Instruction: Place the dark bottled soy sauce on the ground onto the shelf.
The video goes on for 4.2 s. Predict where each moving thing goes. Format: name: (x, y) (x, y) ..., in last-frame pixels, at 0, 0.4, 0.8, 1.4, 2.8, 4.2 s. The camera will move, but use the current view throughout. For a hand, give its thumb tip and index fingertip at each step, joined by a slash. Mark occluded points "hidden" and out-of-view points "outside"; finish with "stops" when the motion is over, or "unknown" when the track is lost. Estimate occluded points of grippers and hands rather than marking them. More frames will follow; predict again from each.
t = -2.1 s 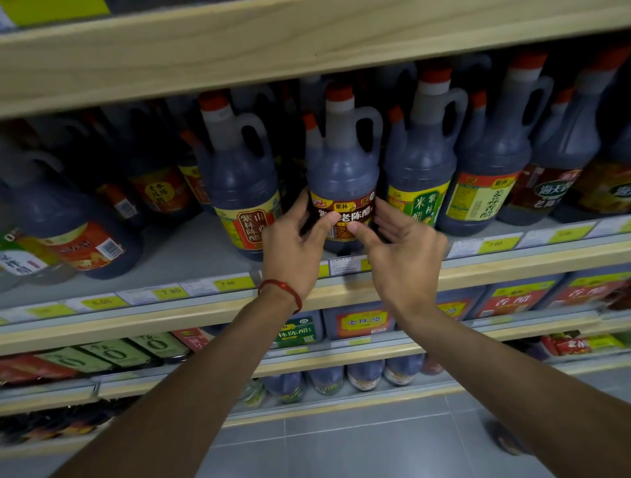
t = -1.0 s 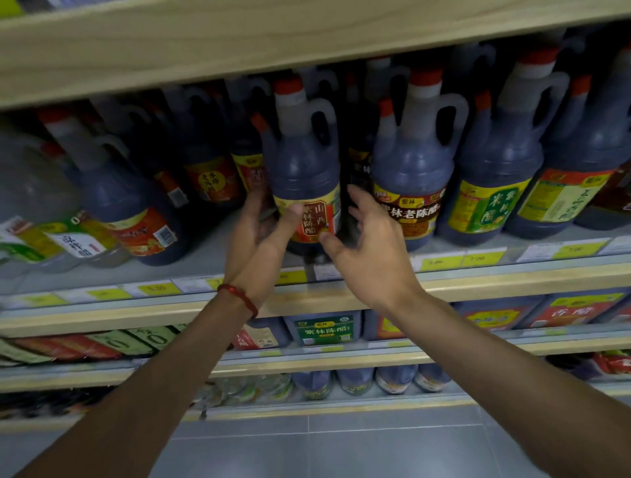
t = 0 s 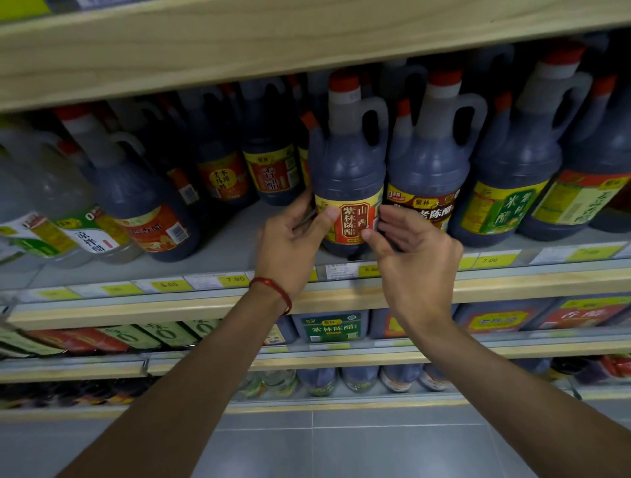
dark jug with yellow label and red panel: (347, 172) (347, 173) (344, 197) stops
left hand: (331, 211)/(324, 186) (332, 214)/(324, 187) (322, 239)/(297, 199) (286, 352)/(283, 279) unknown
right hand: (365, 229)/(380, 204) (370, 234)/(380, 203) (389, 250)/(388, 220) (403, 379)/(428, 312) unknown

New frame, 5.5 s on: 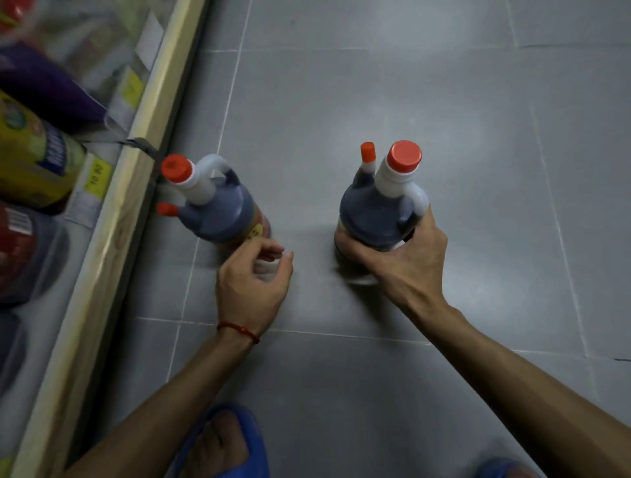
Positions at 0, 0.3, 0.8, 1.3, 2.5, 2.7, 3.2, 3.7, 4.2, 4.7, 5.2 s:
dark jug with red label and yellow top band: (380, 207) (334, 206) (334, 186) hidden hidden hidden hidden hidden hidden hidden hidden
left hand: (288, 250)/(279, 251) (257, 243)/(200, 235) (260, 223)/(207, 195) unknown
right hand: (344, 230)/(394, 193) (312, 231)/(357, 193) (310, 226)/(355, 179) unknown

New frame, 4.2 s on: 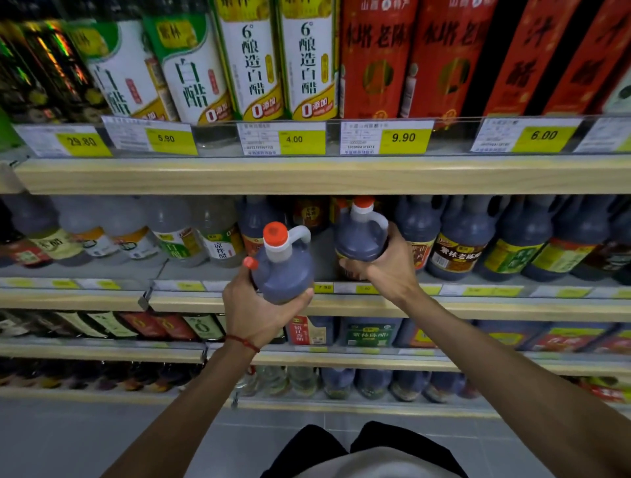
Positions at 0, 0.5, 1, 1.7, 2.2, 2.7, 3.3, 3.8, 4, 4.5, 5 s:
dark jug with orange-red label: (282, 269) (288, 265) (293, 265) (323, 271) (309, 247) (303, 237) (305, 230) (307, 222) stops
left hand: (308, 286)/(274, 267) (315, 285)/(278, 258) (319, 291)/(287, 253) (341, 304)/(309, 248) (305, 270)/(289, 235) (302, 268)/(289, 236) (298, 265)/(283, 247) (300, 255)/(286, 243) (301, 251)/(290, 239) (318, 260)/(316, 250) (349, 261)/(342, 232)
right hand: (339, 261)/(368, 224) (347, 261)/(368, 234) (332, 304)/(336, 265) (338, 304)/(340, 259) (321, 270)/(328, 235) (309, 264)/(319, 234) (312, 267)/(323, 245) (314, 258)/(326, 236) (315, 260)/(326, 234) (348, 275)/(345, 262) (366, 283)/(381, 251)

